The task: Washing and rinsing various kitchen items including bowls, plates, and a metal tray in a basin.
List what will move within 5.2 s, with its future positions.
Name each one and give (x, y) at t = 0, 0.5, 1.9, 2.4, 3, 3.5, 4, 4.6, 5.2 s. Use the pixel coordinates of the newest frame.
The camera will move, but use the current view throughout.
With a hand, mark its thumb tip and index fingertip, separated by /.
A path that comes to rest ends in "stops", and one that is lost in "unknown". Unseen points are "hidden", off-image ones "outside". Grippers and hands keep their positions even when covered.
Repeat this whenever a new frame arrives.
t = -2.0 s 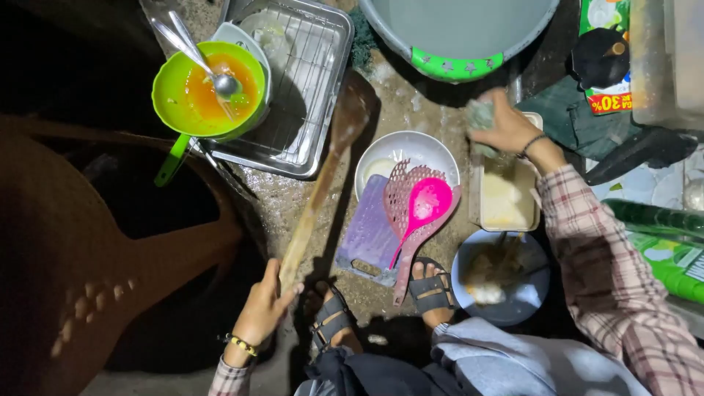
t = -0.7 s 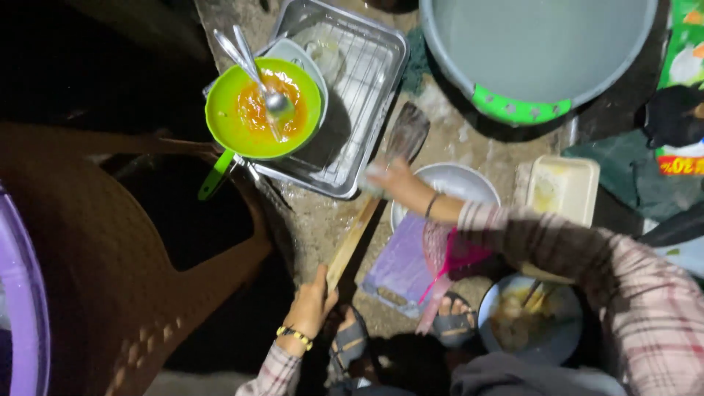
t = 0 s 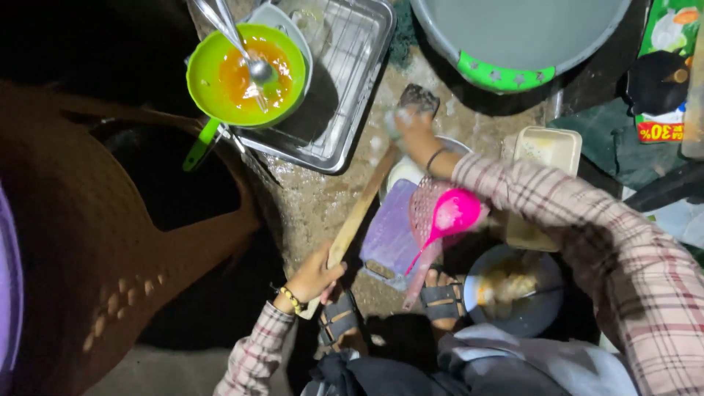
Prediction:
long wooden spatula: (366, 200) (367, 203) (358, 214) (356, 213) (341, 224) (331, 223) stops
grey-green scrubbing pad: (395, 124) (424, 94) (405, 96) (398, 119) (420, 159) (545, 179) (535, 170) (418, 74) (354, 84)
metal spoon: (239, 46) (239, 46) (239, 46) (239, 46) (239, 46) (218, 12) (261, 58) (349, 56) hidden
left hand: (344, 268)/(342, 259) (347, 272)/(346, 262) (340, 265)/(340, 270) (338, 262)/(339, 265) (308, 282)/(303, 269) (266, 52)/(266, 41) (244, 55)/(238, 63) (355, 86)/(366, 89) (355, 111)/(362, 122)
right hand: (398, 134)/(391, 113) (432, 108)/(429, 88) (417, 104)/(412, 100) (403, 124)/(406, 128) (421, 158)/(427, 149) (554, 181)/(560, 169) (528, 188)/(539, 166) (403, 80)/(425, 35) (370, 100)/(357, 88)

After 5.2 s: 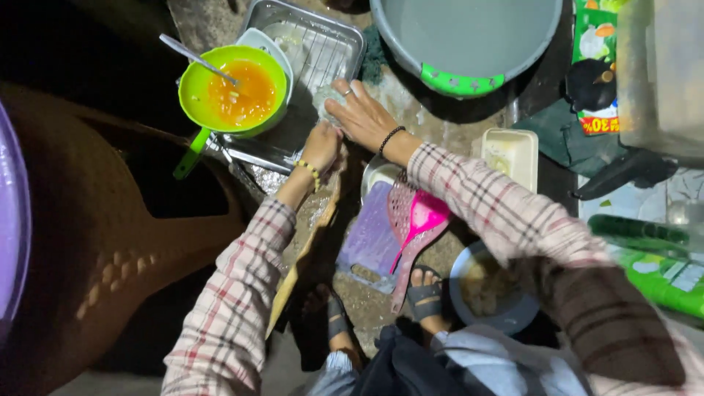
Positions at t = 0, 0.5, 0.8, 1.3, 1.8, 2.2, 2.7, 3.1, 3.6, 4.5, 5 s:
grey-green scrubbing pad: (328, 102) (318, 108) (320, 111) (347, 100) (332, 130) (352, 90) (362, 149) (499, 153) (497, 180) (356, 76) (355, 87)
metal spoon: hidden hidden hidden (307, 123) (297, 99) (280, 106) (287, 120) (317, 176) (348, 234) stops
metal fork: (204, 62) (204, 62) (204, 62) (204, 62) (204, 62) (204, 62) (204, 62) (204, 62) (224, 84) (338, 61) (331, 76)
left hand: (330, 127)/(337, 136) (333, 143)/(338, 131) (335, 147)/(335, 132) (310, 121)/(316, 118) (310, 96)/(327, 98) (298, 97)/(294, 111) (288, 100)/(297, 113) (342, 224)/(346, 220) (206, 89)/(211, 69) (330, 110)/(336, 79) (344, 119)/(348, 134)
right hand: (343, 116)/(330, 105) (330, 114)/(317, 96) (328, 124)/(322, 99) (347, 67)/(363, 69) (311, 124)/(311, 108) (338, 97)/(345, 73) (364, 159)/(359, 144) (493, 135)/(487, 128) (489, 204)/(493, 173) (344, 77)/(358, 42) (340, 69)/(364, 70)

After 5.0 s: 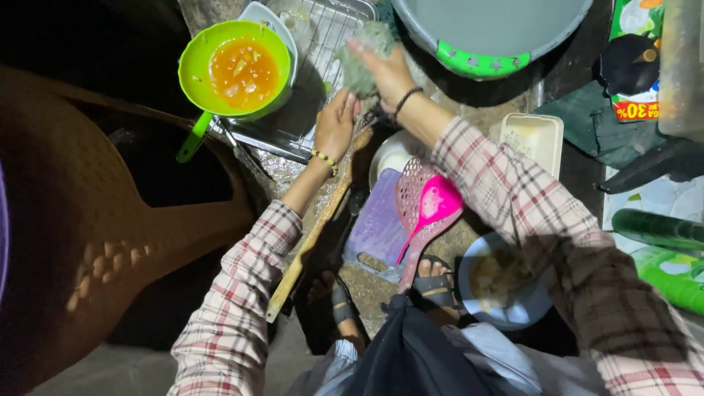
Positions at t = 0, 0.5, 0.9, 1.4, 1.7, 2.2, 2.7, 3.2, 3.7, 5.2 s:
grey-green scrubbing pad: (364, 59) (352, 82) (381, 45) (343, 107) (368, 133) (529, 138) (508, 172) (510, 164) (509, 163) (299, 98)
metal fork: (335, 47) (327, 64) (321, 76) (313, 71) (277, 74) (302, 226) (322, 219) stops
lime green plastic bowl: (235, 68) (235, 68) (235, 68) (235, 68) (235, 68) (235, 68) (245, 77) (221, 56) (208, 40) (309, 50)
left hand: (352, 95)/(356, 111) (337, 123)/(334, 84) (325, 97)/(334, 108) (329, 81)/(336, 71) (264, 45)/(288, 55) (348, 199)/(352, 188) (258, 100)/(244, 118) (228, 82)/(203, 100) (166, 48)/(159, 48) (287, 115)/(255, 66)
right hand: (347, 40)/(374, 41) (340, 89)/(368, 55) (376, 31)/(382, 21) (326, 111)/(326, 90) (353, 136)/(352, 111) (517, 127)/(513, 117) (502, 182)/(509, 164) (503, 176)/(513, 160) (502, 174)/(511, 158) (313, 116)/(297, 106)

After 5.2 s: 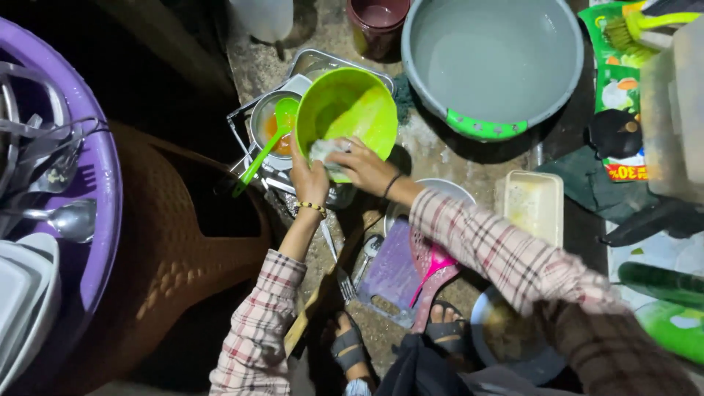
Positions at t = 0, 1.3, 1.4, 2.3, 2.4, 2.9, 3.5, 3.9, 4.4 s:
grey-green scrubbing pad: (327, 153) (358, 146) (333, 154) (326, 147) (327, 161) (362, 128) (326, 157) (343, 140) (354, 126)
lime green plastic bowl: (347, 119) (339, 119) (334, 102) (340, 116) (340, 124) (337, 133) (338, 113) (328, 120) (330, 114)
left hand: (317, 168)/(294, 126) (310, 156)/(282, 106) (320, 153)/(285, 128) (313, 163)/(293, 137) (316, 169)/(295, 140) (314, 171)/(296, 137) (323, 166)/(296, 137) (324, 174)/(289, 142) (313, 158)/(292, 132)
right hand: (338, 169)/(325, 160) (364, 157)/(354, 158) (343, 181)/(324, 154) (321, 166)/(312, 154) (327, 192)/(330, 174) (363, 141)/(363, 143) (340, 186)/(319, 160) (349, 160)/(333, 155) (353, 149)/(345, 145)

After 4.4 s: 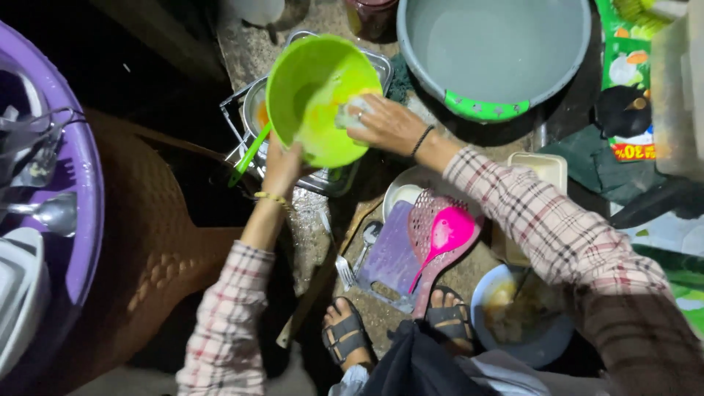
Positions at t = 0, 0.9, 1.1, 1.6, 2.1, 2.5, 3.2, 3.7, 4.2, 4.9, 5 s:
grey-green scrubbing pad: (351, 114) (330, 132) (346, 111) (337, 162) (403, 127) (520, 194) (393, 138) (356, 111) (388, 160) (496, 155) (531, 178)
lime green plastic bowl: (324, 101) (346, 124) (344, 131) (342, 134) (379, 162) (354, 141) (369, 142) (358, 162) (343, 121) (345, 251) (345, 251)
left hand: (309, 148)/(288, 122) (327, 172)/(302, 135) (322, 170)/(298, 139) (318, 168)/(298, 140) (360, 200)/(360, 183) (357, 175)/(350, 159) (375, 166)/(361, 136) (365, 179)/(360, 152) (364, 173)/(372, 148) (337, 252)/(344, 236) (305, 186)/(308, 179)
right hand: (350, 138)/(342, 133) (347, 149)/(335, 126) (358, 136)/(334, 129) (343, 195)/(331, 165) (403, 162)/(383, 128) (505, 211)/(515, 182) (383, 162)/(386, 130) (341, 123)/(343, 110) (380, 125)/(363, 135) (496, 132)/(472, 139) (525, 163)/(515, 160)

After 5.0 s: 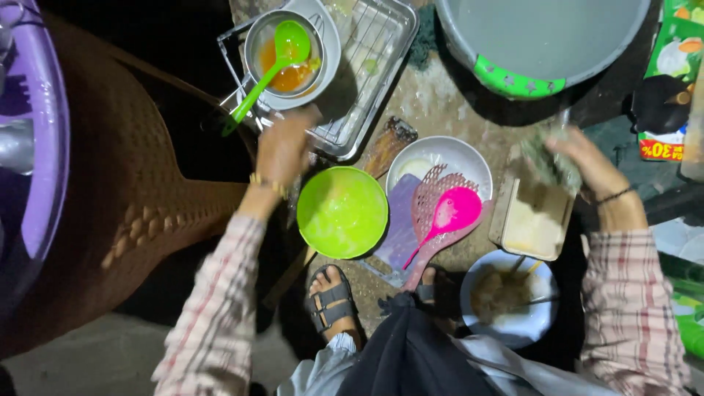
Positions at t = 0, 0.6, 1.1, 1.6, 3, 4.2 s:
grey-green scrubbing pad: (549, 160) (530, 189) (376, 89) (369, 96) (391, 83) (351, 94)
green plastic ladle: (264, 80) (270, 69) (372, 131) (356, 137) (361, 124) (323, 81)
left hand: (308, 137)/(313, 130) (272, 76)/(274, 56) (376, 127)/(373, 121) (360, 144)/(358, 138) (369, 123)/(370, 105) (347, 103)/(351, 97)
right hand: (548, 142)/(536, 137) (524, 202)/(532, 175) (392, 103)/(378, 83) (373, 110)/(361, 103) (364, 69)/(394, 67) (330, 114)/(355, 79)

